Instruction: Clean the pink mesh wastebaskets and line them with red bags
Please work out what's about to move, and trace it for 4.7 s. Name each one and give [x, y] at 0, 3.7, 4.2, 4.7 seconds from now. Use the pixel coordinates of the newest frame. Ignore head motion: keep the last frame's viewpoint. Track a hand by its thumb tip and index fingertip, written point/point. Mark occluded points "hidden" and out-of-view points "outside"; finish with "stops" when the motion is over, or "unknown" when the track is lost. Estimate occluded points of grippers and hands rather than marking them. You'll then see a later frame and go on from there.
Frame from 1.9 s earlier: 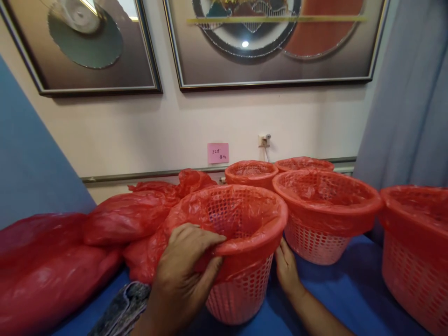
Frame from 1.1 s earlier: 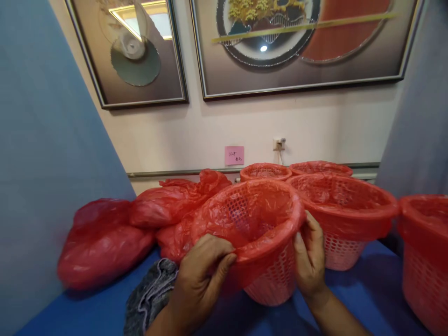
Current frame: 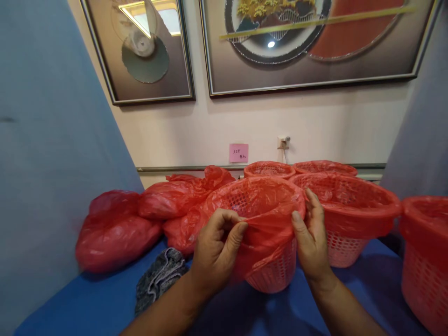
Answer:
pink mesh wastebasket: [266, 245] [270, 258] [261, 256] [251, 254]
red plastic liner bag: [249, 227] [115, 289] [118, 287] [121, 284]
left hand: [242, 222]/[241, 229] [154, 268]/[158, 271] unknown
right hand: [295, 213]/[309, 190] [304, 283]/[306, 274] unknown

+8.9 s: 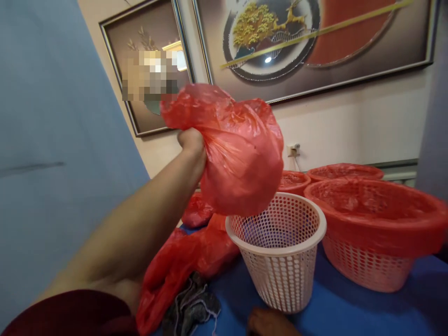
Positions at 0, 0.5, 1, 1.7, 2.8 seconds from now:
stuffed red plastic bag: [234, 154] [280, 219] [290, 226] [278, 225] [278, 225]
left hand: [207, 125]/[209, 125] [273, 207]/[268, 185] [290, 244]/[290, 231] [244, 262]/[242, 252] [250, 272]/[252, 273]

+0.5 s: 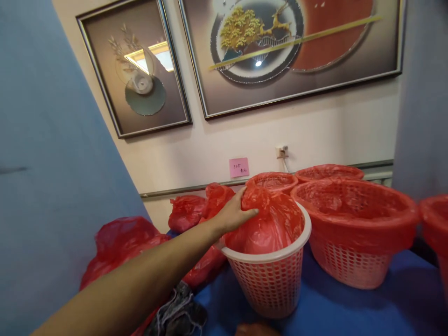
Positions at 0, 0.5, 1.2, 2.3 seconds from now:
stuffed red plastic bag: [267, 224] [277, 232] [265, 231] [265, 231]
left hand: [259, 213]/[255, 190] [276, 250]/[276, 237] [232, 271]/[230, 261] [238, 282]/[240, 282]

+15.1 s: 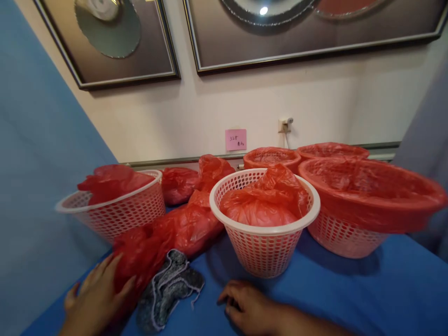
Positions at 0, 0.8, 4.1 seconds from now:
pink mesh wastebasket: [358, 210] [346, 205] [346, 240]
red plastic liner bag: [130, 266] [126, 256] [126, 256]
red plastic liner bag: [369, 189] [353, 180] [228, 297]
left hand: [129, 272]/[127, 259] [302, 315]/[310, 323] outside/[224, 317]
right hand: [228, 315]/[216, 306] [363, 200]/[355, 192] [215, 295]/[209, 285]

